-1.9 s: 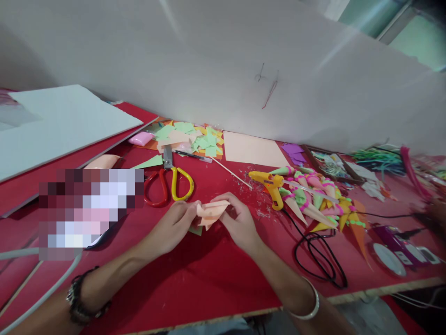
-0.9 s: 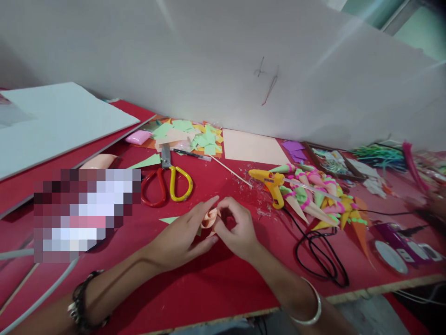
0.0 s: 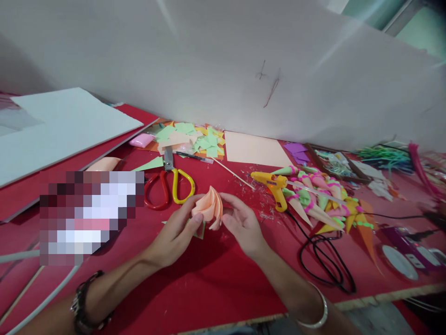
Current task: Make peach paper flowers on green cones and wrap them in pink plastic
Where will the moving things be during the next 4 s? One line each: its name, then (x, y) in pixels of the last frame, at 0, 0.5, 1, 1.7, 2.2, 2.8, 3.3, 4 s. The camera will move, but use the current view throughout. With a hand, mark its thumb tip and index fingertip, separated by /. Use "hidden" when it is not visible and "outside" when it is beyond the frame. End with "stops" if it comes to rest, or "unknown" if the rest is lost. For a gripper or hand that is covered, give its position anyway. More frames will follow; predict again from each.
peach paper flower: (209, 207) (210, 208) (211, 206) (206, 214) (206, 225) (204, 220) (208, 227) (212, 224)
left hand: (200, 215)/(207, 196) (208, 221)/(211, 195) (207, 217)/(211, 194) (212, 224)/(216, 201) (217, 235)/(213, 220) (211, 227)/(211, 216) (200, 231)/(203, 229) (210, 233)/(204, 231)
right hand: (222, 216)/(218, 196) (213, 221)/(208, 206) (215, 214)/(207, 207) (208, 227)/(204, 216) (208, 236)/(203, 221) (212, 240)/(206, 208) (201, 238)/(197, 219) (207, 229)/(204, 222)

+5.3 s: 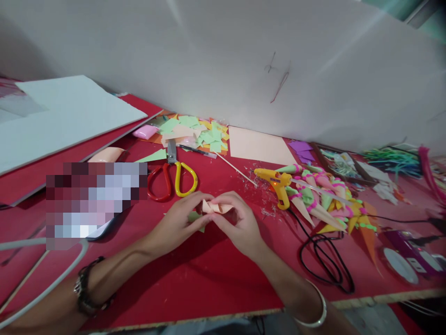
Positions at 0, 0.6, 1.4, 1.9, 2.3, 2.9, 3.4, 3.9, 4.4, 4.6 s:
peach paper flower: (215, 207) (218, 208) (225, 197) (225, 198) (225, 198) (224, 200) (220, 207) (220, 208) (223, 209) (224, 209)
green paper cone: (194, 219) (194, 219) (194, 219) (198, 216) (169, 173) (201, 206) (201, 209) (201, 207) (203, 210) (205, 211)
left hand: (213, 215)/(215, 203) (215, 217)/(214, 209) (195, 239)/(201, 206) (200, 224)/(201, 212) (177, 180)/(167, 181) (203, 215)/(203, 200) (203, 217)/(204, 204) stops
right hand: (213, 215)/(212, 204) (214, 214)/(212, 206) (224, 201)/(225, 193) (224, 201)/(225, 194) (224, 201)/(225, 194) (224, 203)/(224, 195) (216, 211)/(216, 205) (217, 212)/(215, 209) (219, 211)/(219, 210) (218, 211)/(221, 209)

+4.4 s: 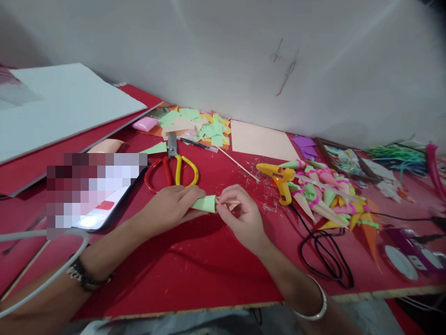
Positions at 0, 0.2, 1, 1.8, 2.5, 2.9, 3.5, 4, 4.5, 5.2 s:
peach paper flower: (224, 203) (225, 204) (223, 208) (216, 197) (215, 198) (213, 195) (220, 203) (235, 187) (210, 193) (207, 196)
green paper cone: (204, 204) (205, 204) hidden (202, 207) (204, 209) (204, 209) (211, 219) (230, 206) (224, 207) (215, 206)
right hand: (220, 206)/(220, 204) (220, 206)/(222, 203) (218, 212)/(217, 205) (211, 218)/(220, 179) (211, 219)/(219, 176) (211, 216)/(214, 180) (203, 218)/(201, 212) (222, 197)/(222, 185) (226, 193)/(236, 173) (222, 202)/(219, 187)

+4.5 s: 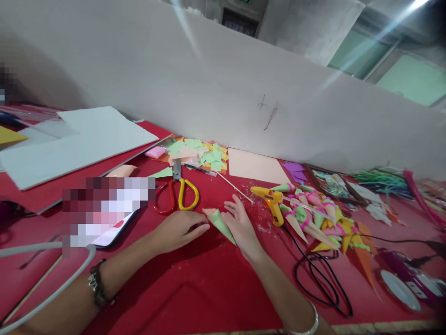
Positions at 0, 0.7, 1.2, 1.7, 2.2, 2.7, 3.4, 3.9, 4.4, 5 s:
pink plastic clay packet: (156, 152) (156, 152) (158, 151) (160, 149) (213, 209) (207, 215) (205, 220) (204, 219) (204, 220) (204, 233)
left hand: (210, 226)/(207, 233) (160, 171)/(161, 169) unknown
right hand: (224, 213)/(233, 195) (221, 221)/(218, 207) (222, 220)/(217, 210) (221, 221)/(217, 211) (229, 217)/(224, 224) (221, 223)/(220, 234) (217, 226)/(216, 238) (218, 225)/(216, 237) (215, 227)/(215, 236) (206, 249)/(213, 256)

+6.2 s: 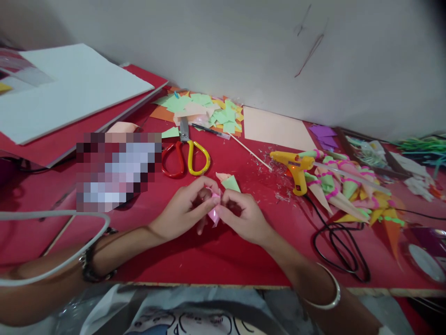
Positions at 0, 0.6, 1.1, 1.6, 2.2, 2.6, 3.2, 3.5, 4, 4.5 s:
left hand: (218, 199)/(218, 196) (217, 197)/(216, 199) (217, 197)/(219, 198) (219, 198)/(218, 200) (219, 197)/(218, 200) (218, 196)/(219, 200) (224, 203)/(218, 210) (224, 204)/(216, 210) (223, 205)/(217, 213) (222, 209)/(212, 213)
right hand: (216, 208)/(225, 216) (216, 210)/(224, 216) (215, 211)/(226, 214) (216, 210)/(227, 215) (217, 208)/(226, 214) (218, 206)/(224, 214) (219, 217)/(224, 217) (220, 214)/(224, 218) (222, 213)/(226, 217) (217, 213)/(216, 217)

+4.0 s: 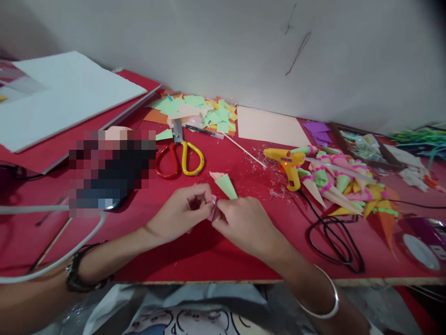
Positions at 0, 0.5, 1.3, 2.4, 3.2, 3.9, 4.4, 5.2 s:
pink plastic clay packet: (212, 207) (207, 209) (204, 200) (199, 218) (206, 225) (192, 202) (195, 203) (177, 190)
piece of pink clay: hidden hidden hidden hidden hidden (236, 201) (219, 211) hidden
left hand: (215, 203)/(209, 211) (214, 206)/(205, 212) (203, 216)/(182, 240) (210, 228)/(204, 208) (205, 225)/(210, 213) (197, 211)/(193, 196) (199, 211)/(196, 198) (210, 227)/(213, 209)
right hand: (215, 211)/(220, 215) (209, 211)/(210, 215) (206, 221)/(210, 232) (216, 215)/(221, 224) (207, 232)/(205, 230) (247, 190)/(240, 208) (222, 212)/(210, 201) (206, 217)/(209, 220)

